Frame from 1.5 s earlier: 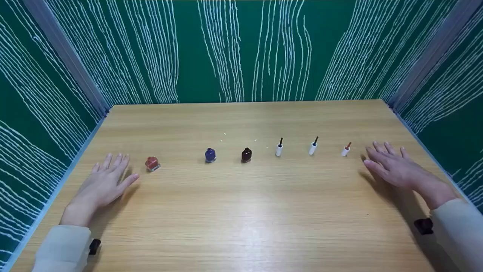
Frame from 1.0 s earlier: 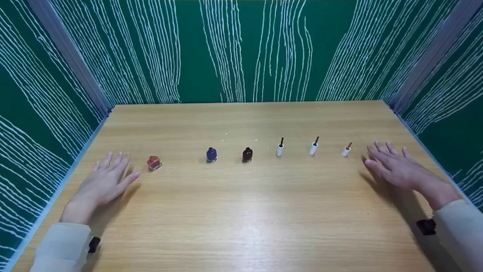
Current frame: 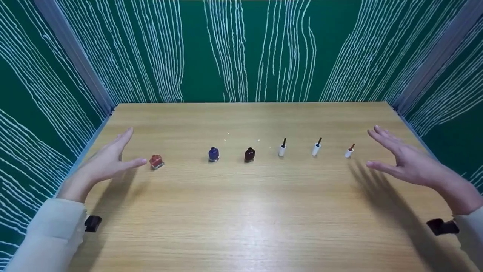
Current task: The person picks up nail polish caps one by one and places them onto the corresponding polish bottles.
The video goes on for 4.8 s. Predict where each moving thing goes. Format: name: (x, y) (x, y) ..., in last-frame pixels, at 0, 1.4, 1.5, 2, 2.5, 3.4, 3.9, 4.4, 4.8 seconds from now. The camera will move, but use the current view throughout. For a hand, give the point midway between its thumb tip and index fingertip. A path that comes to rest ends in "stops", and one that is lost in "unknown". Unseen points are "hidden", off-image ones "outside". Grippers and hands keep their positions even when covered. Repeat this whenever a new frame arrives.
red nail polish bottle: (156, 162) (156, 162) (156, 162) (155, 161) (156, 161) (166, 168) (180, 172) (192, 176) (207, 176)
left hand: (150, 141) (165, 161) (166, 160) (167, 162) (169, 162) (179, 169) (194, 175) (206, 179) (221, 180)
right hand: (377, 146) (333, 165) (332, 167) (330, 174) (329, 177) (329, 181) (330, 181) stops

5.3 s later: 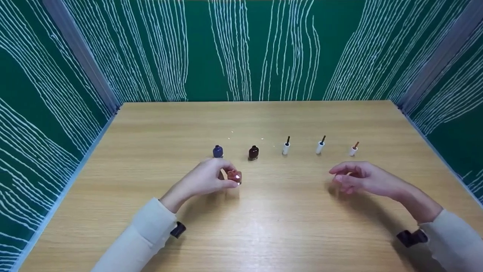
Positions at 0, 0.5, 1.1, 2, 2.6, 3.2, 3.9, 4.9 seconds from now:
red nail polish bottle: (235, 177) (236, 180) (249, 180) (260, 183) (262, 183) (260, 181) (260, 179) (264, 179)
white polish cap with red brush: (353, 151) (353, 151) (353, 151) (350, 152) (345, 154) (337, 158) (318, 169) (296, 176)
left hand: (247, 180) (249, 184) (261, 185) (272, 187) (274, 187) (272, 185) (273, 182) (276, 182)
right hand: (342, 174) (358, 170) (367, 160) (357, 150) (352, 151) (343, 157) (324, 168) (306, 177)

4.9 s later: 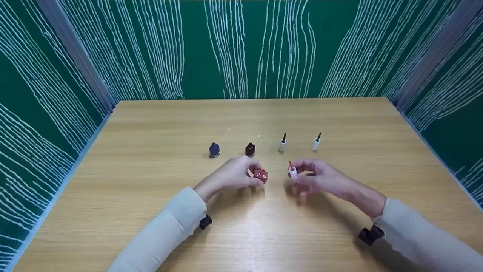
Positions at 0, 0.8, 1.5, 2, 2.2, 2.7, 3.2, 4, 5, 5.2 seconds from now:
white polish cap with red brush: (292, 172) (289, 174) (289, 169) (289, 166) (288, 162) (283, 161) (283, 164) (279, 168) (274, 174) (275, 173)
right hand: (302, 173) (297, 176) (295, 171) (296, 166) (294, 162) (290, 161) (289, 164) (287, 168) (281, 174) (282, 174)

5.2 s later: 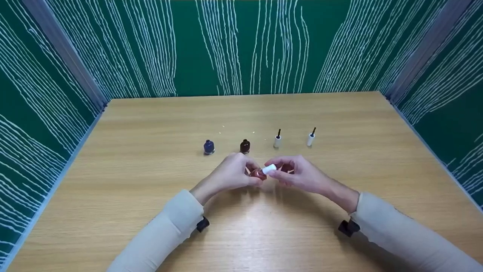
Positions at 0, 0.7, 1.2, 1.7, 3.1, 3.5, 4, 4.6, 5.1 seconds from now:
white polish cap with red brush: (269, 169) (270, 170) (269, 173) (267, 173) (276, 175) (275, 174) (270, 179) (270, 174) (268, 174)
right hand: (277, 170) (278, 172) (285, 174) (283, 170) (285, 176) (284, 176) (281, 181) (281, 174) (283, 175)

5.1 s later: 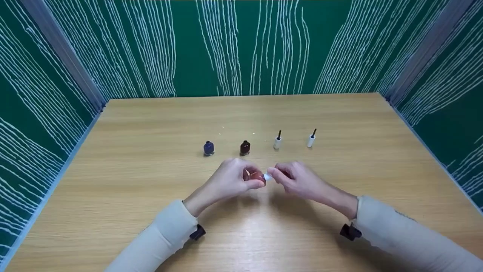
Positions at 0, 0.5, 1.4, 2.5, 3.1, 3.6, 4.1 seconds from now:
red nail polish bottle: (257, 178) (257, 179) (255, 184) stops
left hand: (272, 181) (272, 182) (270, 188) stops
right hand: (284, 177) (278, 177) (278, 184) stops

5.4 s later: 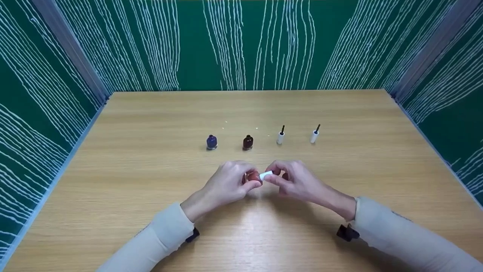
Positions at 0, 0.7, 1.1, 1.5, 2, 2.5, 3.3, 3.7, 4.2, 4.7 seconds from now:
red nail polish bottle: (254, 178) (252, 176) (251, 173) (248, 167) (237, 165) (235, 168) stops
white polish cap with red brush: (266, 175) (265, 175) (261, 167) (254, 161) (236, 157) (234, 160) stops
left hand: (269, 180) (267, 179) (264, 172) (258, 166) (248, 164) (244, 167) (242, 166) (241, 166) (230, 154) (218, 128)
right hand: (274, 178) (273, 177) (270, 177) (261, 171) (251, 166) (250, 168) (248, 168) (248, 167) (256, 165) (274, 158)

